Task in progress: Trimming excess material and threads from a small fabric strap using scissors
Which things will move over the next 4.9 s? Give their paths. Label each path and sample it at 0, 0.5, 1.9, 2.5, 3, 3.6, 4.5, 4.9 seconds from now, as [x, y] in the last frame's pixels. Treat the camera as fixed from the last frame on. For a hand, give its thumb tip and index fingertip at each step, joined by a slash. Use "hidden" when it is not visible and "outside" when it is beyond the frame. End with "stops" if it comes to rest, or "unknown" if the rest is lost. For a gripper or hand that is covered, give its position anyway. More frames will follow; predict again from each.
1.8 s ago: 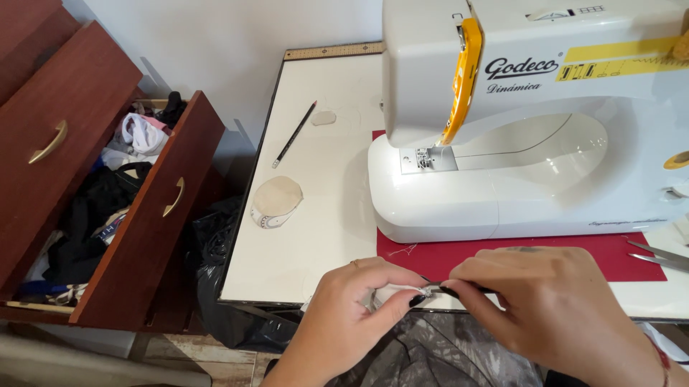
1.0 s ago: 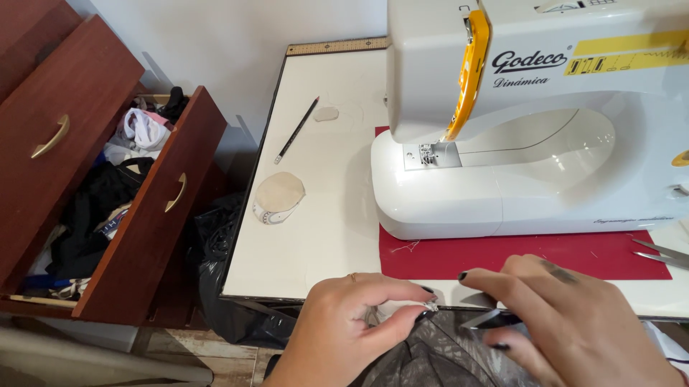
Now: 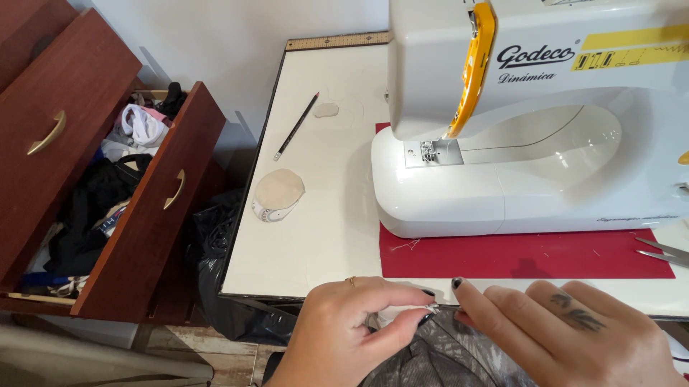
small white patterned fabric strap: [403, 312] [404, 312] [408, 316] [407, 306] [410, 310] [401, 318] [389, 306] [389, 308]
blue-handled thread snips: [454, 307] [454, 308] [455, 312] [463, 308] [479, 327] [466, 314] [437, 307] [430, 308]
left hand: [417, 309]/[428, 304] [418, 308]/[427, 305] [428, 326]/[433, 294] [420, 318]/[413, 276] [426, 322]/[418, 278] [409, 329]/[405, 304] [402, 311]/[397, 293] [400, 312]/[395, 293]
right hand: [477, 354]/[466, 289] [473, 354]/[466, 290] [469, 310]/[462, 281] [461, 321]/[464, 280] [446, 316]/[436, 309] [438, 314]/[435, 326] [468, 309]/[452, 303] [478, 328]/[445, 302]

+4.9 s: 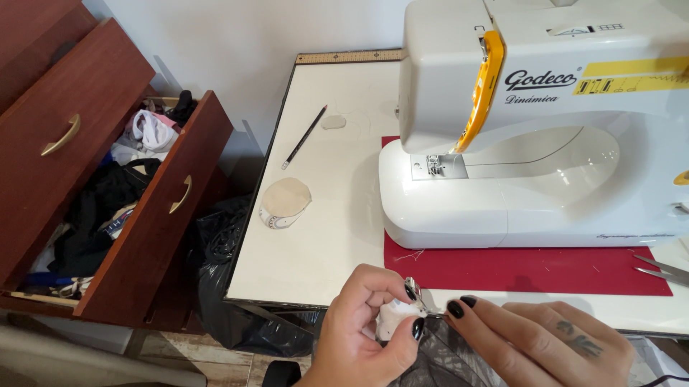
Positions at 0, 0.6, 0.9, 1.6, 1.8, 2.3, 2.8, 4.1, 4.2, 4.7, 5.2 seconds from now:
small white patterned fabric strap: [399, 315] [399, 317] [398, 313] [402, 317] [401, 318] [402, 319] [404, 320] [409, 309] [411, 311] [408, 314] [416, 318]
blue-handled thread snips: [441, 315] [436, 315] [442, 310] [439, 318] [437, 317] [436, 316] [488, 323] [481, 298] [481, 299] [462, 319] [456, 319]
left hand: [410, 319]/[405, 300] [413, 319]/[405, 301] [408, 319]/[401, 300] [413, 323]/[406, 302] [415, 322]/[407, 303] [414, 325]/[399, 311] [418, 327]/[404, 307] [418, 318]/[428, 295] [424, 320]/[426, 300] [400, 308]/[411, 306] [409, 309]/[418, 311]
right hand: [489, 334]/[456, 310] [488, 328]/[454, 308] [484, 363]/[458, 311] [492, 335]/[455, 310] [488, 333]/[455, 308] [491, 330]/[452, 309] [465, 326]/[452, 302] [444, 305]/[451, 318] [444, 306]/[451, 317] [470, 326]/[487, 305] [502, 327]/[470, 315]

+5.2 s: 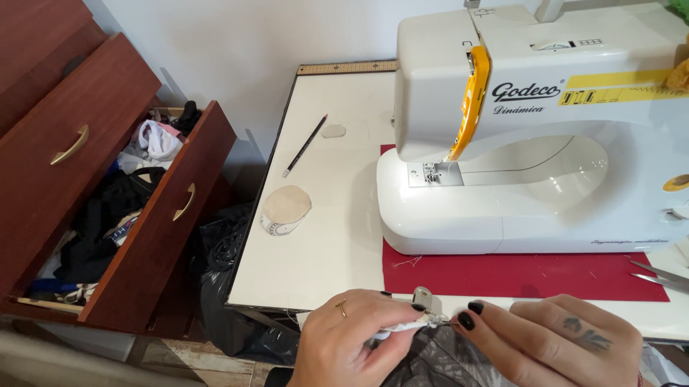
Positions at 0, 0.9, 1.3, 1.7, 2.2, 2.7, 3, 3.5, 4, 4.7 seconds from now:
blue-handled thread snips: [452, 322] [530, 316] [477, 325] [475, 315] [476, 291] [446, 318] [444, 318] [444, 320] [439, 317] [452, 324]
left hand: [407, 314]/[416, 315] [405, 313]/[419, 320] [419, 320]/[422, 317] [417, 334]/[418, 308] [403, 318]/[414, 311] [401, 322]/[414, 311] [402, 324]/[416, 312] [402, 324]/[417, 313] [402, 327]/[415, 317] [409, 328]/[418, 322]
right hand: [497, 331]/[465, 319] [472, 325]/[482, 302] [462, 316]/[451, 321] [454, 303]/[444, 316] [452, 308]/[451, 293] [486, 312]/[461, 314] [491, 311]/[459, 313] [493, 312]/[461, 316] [491, 327]/[458, 320] [499, 337]/[473, 323]

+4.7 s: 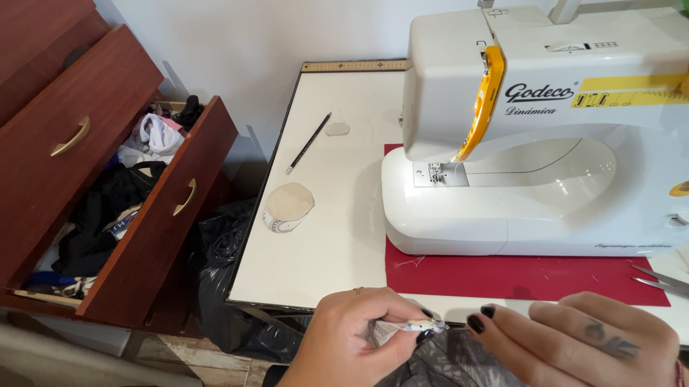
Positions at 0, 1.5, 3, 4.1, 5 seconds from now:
small white patterned fabric strap: [412, 326] [410, 331] [409, 312] [414, 316] [414, 326]
blue-handled thread snips: [459, 325] [446, 325] [440, 316] [447, 321] [445, 320]
left hand: [414, 329]/[424, 323] [407, 331]/[422, 325] [420, 324]/[399, 295] [427, 325]/[428, 308] [428, 333]/[427, 317]
right hand: [507, 339]/[481, 324] [462, 338]/[462, 320] [476, 326]/[452, 303] [488, 346]/[466, 318] [489, 349]/[460, 315]

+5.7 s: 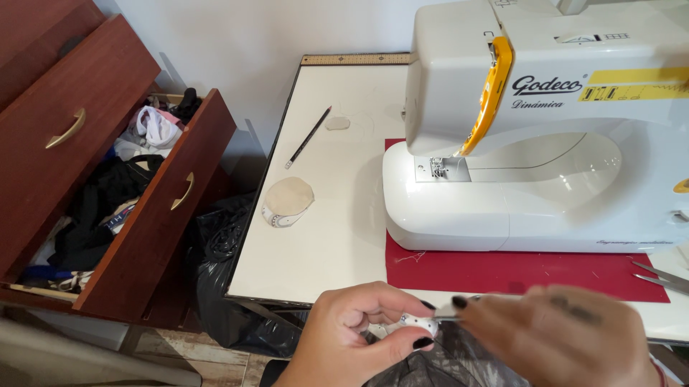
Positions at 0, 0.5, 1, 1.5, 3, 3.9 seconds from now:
small white patterned fabric strap: [415, 324] [416, 317] [419, 321] [415, 311] [397, 313] [409, 328]
blue-handled thread snips: [449, 318] [478, 335] [477, 301] [478, 287] [444, 309] [447, 325]
left hand: [427, 332]/[427, 314] [421, 333]/[410, 289] [423, 330]/[424, 305] [422, 308]/[422, 303] [417, 312]/[381, 313] [424, 328]/[388, 326]
right hand: [482, 339]/[470, 309] [450, 318]/[445, 320] [447, 313]/[436, 311] [447, 296]/[441, 308] [488, 329]/[460, 312] [492, 349]/[468, 331]

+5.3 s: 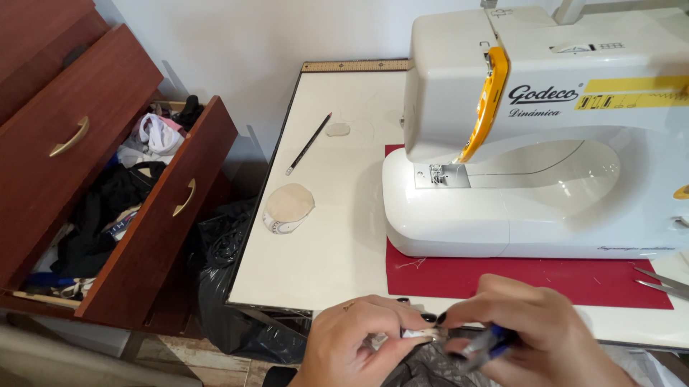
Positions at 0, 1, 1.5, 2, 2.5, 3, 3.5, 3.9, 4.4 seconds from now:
blue-handled thread snips: [487, 345] [481, 303] [468, 303] [447, 326] [440, 328] [443, 327] [438, 328] stops
left hand: [426, 334]/[394, 336] [426, 332]/[411, 329] [421, 336]/[395, 342] [420, 342]/[395, 345] [423, 344]/[403, 346] [423, 344]/[406, 346] [416, 344]/[399, 343] stops
right hand: [452, 346]/[452, 333] [442, 307]/[443, 318] [431, 311]/[434, 318] [475, 327]/[464, 319] [486, 329]/[458, 324] [464, 318]/[466, 317] [450, 330]/[454, 321] [485, 335]/[451, 326] [483, 337]/[452, 327]

